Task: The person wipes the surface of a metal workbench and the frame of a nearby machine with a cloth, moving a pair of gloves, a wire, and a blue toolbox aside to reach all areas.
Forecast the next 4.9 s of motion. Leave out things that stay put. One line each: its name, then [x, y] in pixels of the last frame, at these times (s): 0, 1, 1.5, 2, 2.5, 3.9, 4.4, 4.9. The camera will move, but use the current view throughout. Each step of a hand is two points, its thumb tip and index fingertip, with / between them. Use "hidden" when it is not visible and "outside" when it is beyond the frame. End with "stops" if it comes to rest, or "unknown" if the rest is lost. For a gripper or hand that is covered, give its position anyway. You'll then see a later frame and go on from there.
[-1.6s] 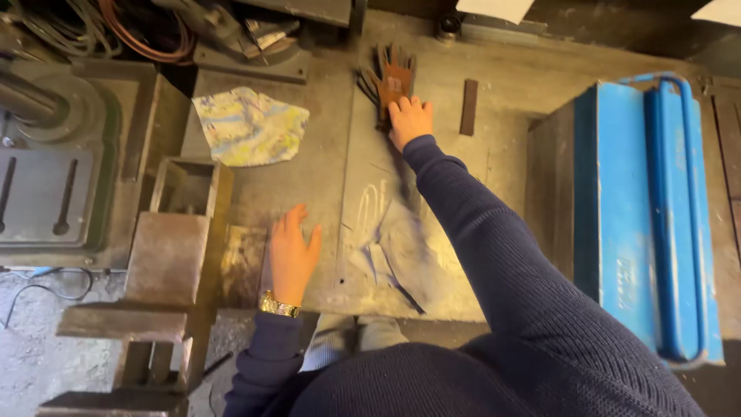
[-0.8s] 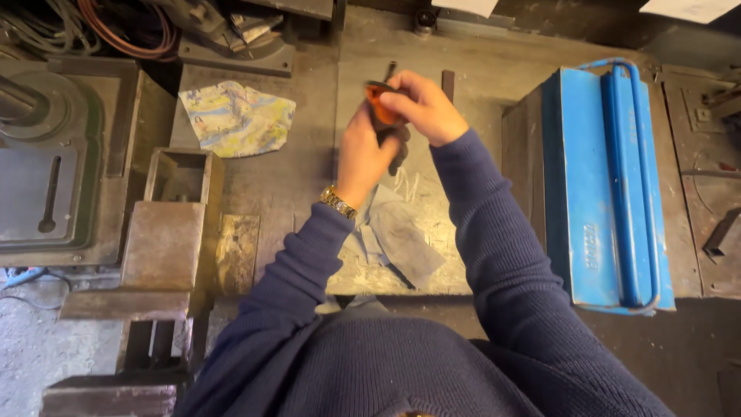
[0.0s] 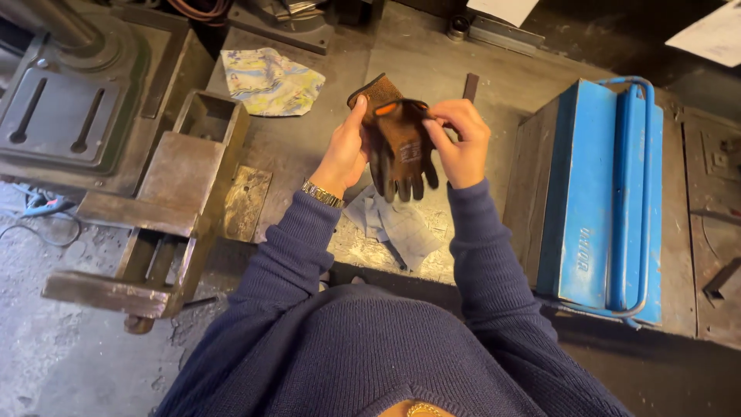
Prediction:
pair of orange and black work gloves: [396, 137] [377, 131] [355, 48] [349, 7] outside stops
left hand: [368, 96]/[383, 102] [388, 95]/[354, 105] [349, 40]/[321, 31] unknown
right hand: [425, 116]/[429, 111] [391, 149]/[394, 134] [362, 44]/[371, 32] [414, 48]/[428, 35] [459, 110]/[475, 115] [421, 176]/[429, 172] [447, 198]/[455, 193] [465, 167]/[475, 168]

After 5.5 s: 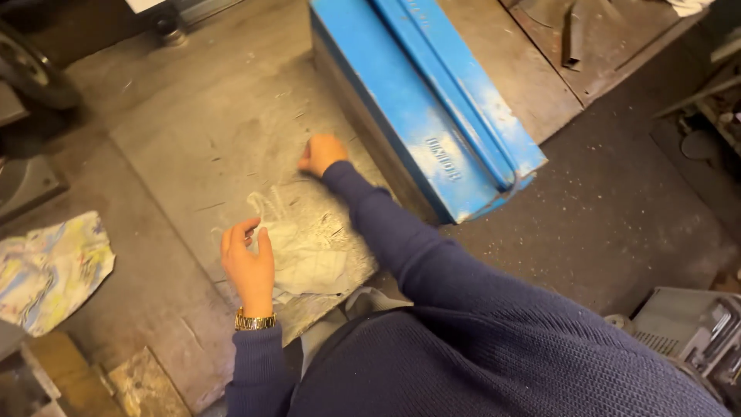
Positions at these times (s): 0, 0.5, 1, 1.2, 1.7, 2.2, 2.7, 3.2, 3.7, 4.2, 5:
thin metal wire: [311, 174] [319, 227] [392, 261] [426, 277] [658, 319] outside outside outside outside outside outside
left hand: [263, 233]/[257, 224] [312, 220]/[311, 214] [364, 270]/[360, 261] [430, 291]/[424, 279] [663, 347]/[653, 339] outside outside outside outside outside outside
right hand: [297, 166]/[307, 162] [319, 233]/[324, 223] [363, 275]/[367, 267] [425, 290]/[429, 285] [647, 345]/[652, 339] outside outside outside outside outside outside

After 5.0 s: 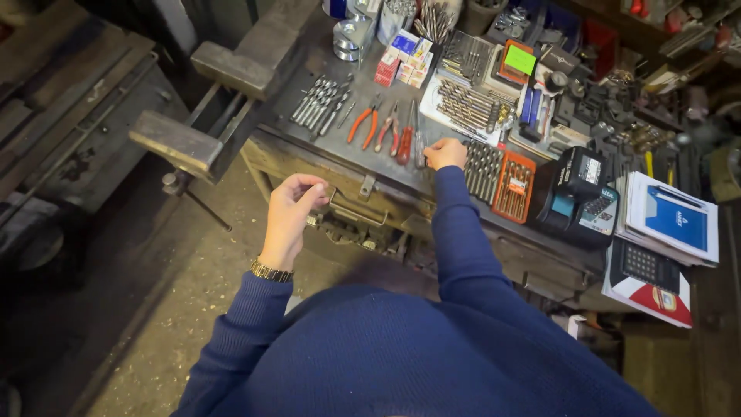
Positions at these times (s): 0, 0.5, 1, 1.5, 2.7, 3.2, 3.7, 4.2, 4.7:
left hand: [324, 185]/[324, 182] [367, 165]/[368, 162] [429, 149]/[430, 140] [418, 140]/[417, 129] [301, 120]/[300, 102] [268, 128]/[267, 108] [386, 165]/[388, 145] [545, 300]/[550, 278] outside
right hand: [428, 150]/[432, 151] [449, 152]/[453, 151] [532, 185]/[545, 188] [601, 225]/[634, 234] [498, 153]/[526, 148] [461, 157]/[492, 154] [564, 296]/[598, 306] outside outside

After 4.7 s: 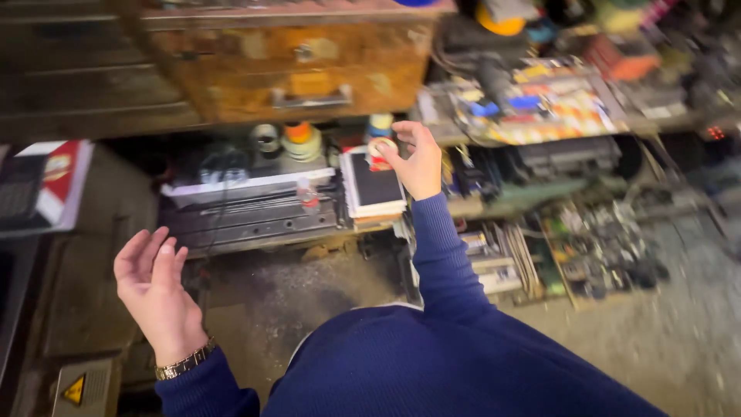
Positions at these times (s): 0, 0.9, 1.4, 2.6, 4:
gray square sheet: [509, 7] [509, 7] [509, 7] [509, 7] outside
orange tape roll: [500, 20] [500, 20] [500, 20] [500, 20] [542, 9]
left hand: [164, 247]/[145, 236] [342, 285]/[330, 260] [501, 319]/[487, 290] [427, 177]/[412, 157] [403, 170]/[389, 156]
right hand: [380, 147]/[393, 129] [581, 345]/[618, 338] outside [561, 139]/[590, 123] [532, 24]/outside

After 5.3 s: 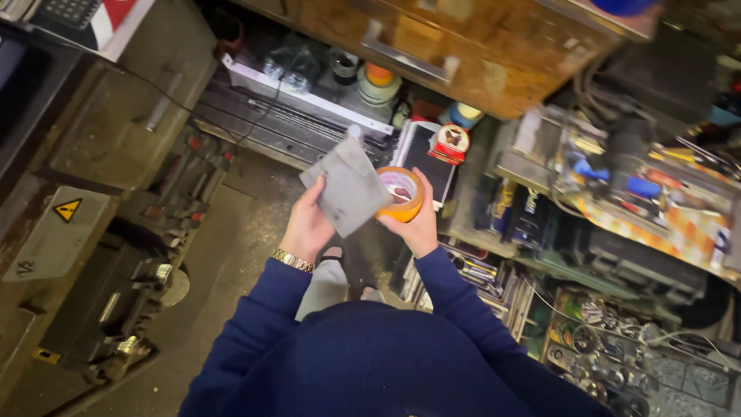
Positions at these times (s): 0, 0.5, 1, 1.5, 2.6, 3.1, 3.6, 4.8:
gray square sheet: [346, 185] [301, 167] [286, 166] [297, 171] [697, 179] [653, 43] [643, 44] hidden
orange tape roll: [398, 193] [345, 166] [387, 109] [385, 116] [387, 116] [387, 116] [387, 116] hidden
left hand: [326, 175]/[338, 171] [286, 160]/[293, 156] [267, 168]/[279, 165] [276, 173]/[283, 168] [518, 191]/[529, 165] [473, 162]/[485, 145] [492, 125]/[507, 114] outside
right hand: [377, 219]/[416, 169] [347, 159]/[351, 159] [396, 115]/[406, 119] [405, 111]/[405, 119] [699, 197]/[717, 193] [683, 52]/[694, 44] [667, 93]/[697, 81] outside

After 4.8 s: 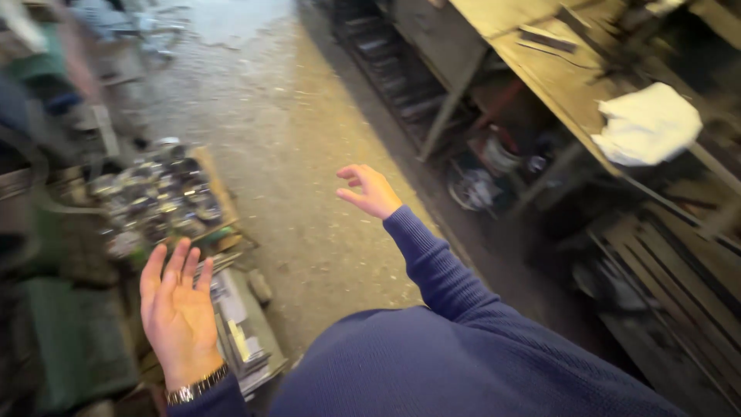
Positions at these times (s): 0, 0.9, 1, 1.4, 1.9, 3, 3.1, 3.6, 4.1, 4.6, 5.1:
left hand: [173, 276]/[162, 249] [276, 45]/[274, 36] [268, 20]/[266, 12] outside outside outside outside outside outside outside outside
right hand: [337, 195]/[340, 176] [380, 66]/[387, 57] [372, 43]/[379, 34] outside outside outside outside outside outside outside outside

